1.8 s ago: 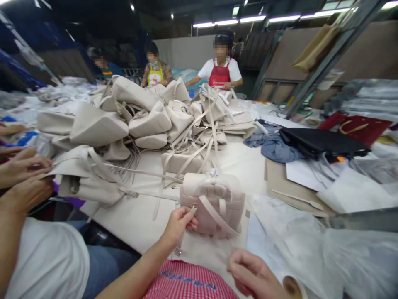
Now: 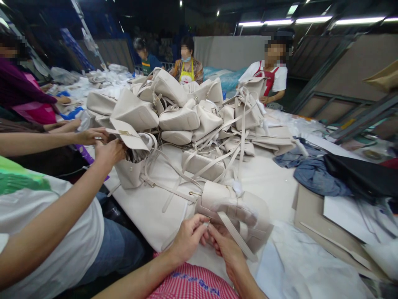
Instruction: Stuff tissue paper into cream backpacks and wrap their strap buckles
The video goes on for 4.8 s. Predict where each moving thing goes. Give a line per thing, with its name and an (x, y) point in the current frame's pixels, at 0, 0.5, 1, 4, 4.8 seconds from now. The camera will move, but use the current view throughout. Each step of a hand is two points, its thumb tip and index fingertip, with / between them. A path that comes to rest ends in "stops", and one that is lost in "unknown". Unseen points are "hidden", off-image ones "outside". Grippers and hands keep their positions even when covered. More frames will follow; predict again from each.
cream backpack: (234, 218) (234, 215) (234, 215) (136, 170) (136, 170)
cream backpack: hidden hidden hidden (273, 203) (244, 209)
left hand: (206, 226)/(210, 224) (208, 227)/(202, 223) (211, 228)/(203, 225) (177, 217)/(173, 226) (244, 204)/(240, 203)
right hand: (208, 224)/(210, 234) (209, 227)/(209, 223) (208, 222)/(205, 222) (267, 206)/(272, 211) (234, 226)/(229, 222)

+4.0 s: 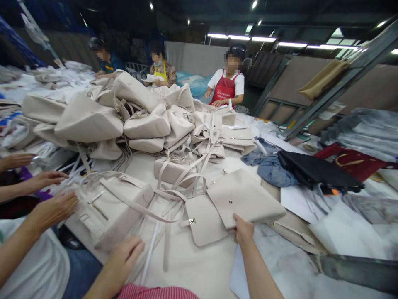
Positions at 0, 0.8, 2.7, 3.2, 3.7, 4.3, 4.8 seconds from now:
cream backpack: (239, 203) (207, 223) hidden (207, 206) (187, 237) (183, 240) (181, 230)
short cream strap: (294, 232) (294, 232) hidden hidden (203, 226) (199, 239) (199, 235)
left hand: (140, 245)/(136, 256) (202, 222)/(200, 221) unknown
right hand: (235, 208)/(240, 211) (199, 243)/(196, 238) unknown

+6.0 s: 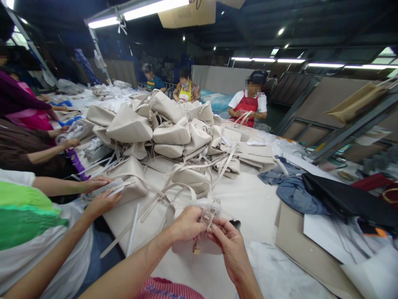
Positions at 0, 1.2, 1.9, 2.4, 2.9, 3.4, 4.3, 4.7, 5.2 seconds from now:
cream backpack: (196, 228) (192, 223) (195, 224) (197, 225) (203, 228) (211, 229) (206, 230) stops
short cream strap: (210, 224) (209, 225) (209, 238) (201, 236) (205, 235) (209, 232) (210, 237) stops
left hand: (207, 227)/(210, 231) (209, 241)/(212, 233) (206, 230)/(206, 234) (209, 217)/(207, 222) (217, 241)/(213, 235) (225, 217)/(220, 225) (217, 236)/(216, 235) (215, 239)/(213, 236) (214, 237)/(212, 234)
right hand: (213, 223)/(212, 219) (210, 226)/(208, 226) (209, 242)/(204, 245) (201, 252)/(195, 255) (200, 253)/(192, 249) outside/(233, 295) outside outside outside

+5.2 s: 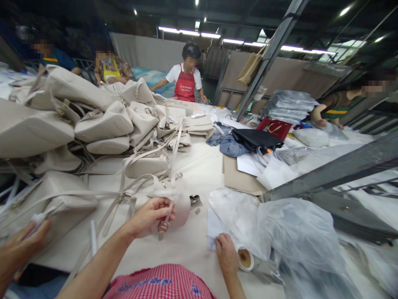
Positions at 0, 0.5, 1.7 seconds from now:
cream backpack: (163, 209) (159, 211) (153, 216)
short cream strap: (169, 213) (169, 219) (162, 229)
white tissue paper sheet: (215, 228) (198, 222) (181, 229)
left hand: (172, 211)/(171, 209) (172, 217)/(173, 218) (166, 223)/(159, 226)
right hand: (217, 239)/(214, 240) (199, 232)/(196, 228) (190, 219)/(187, 216)

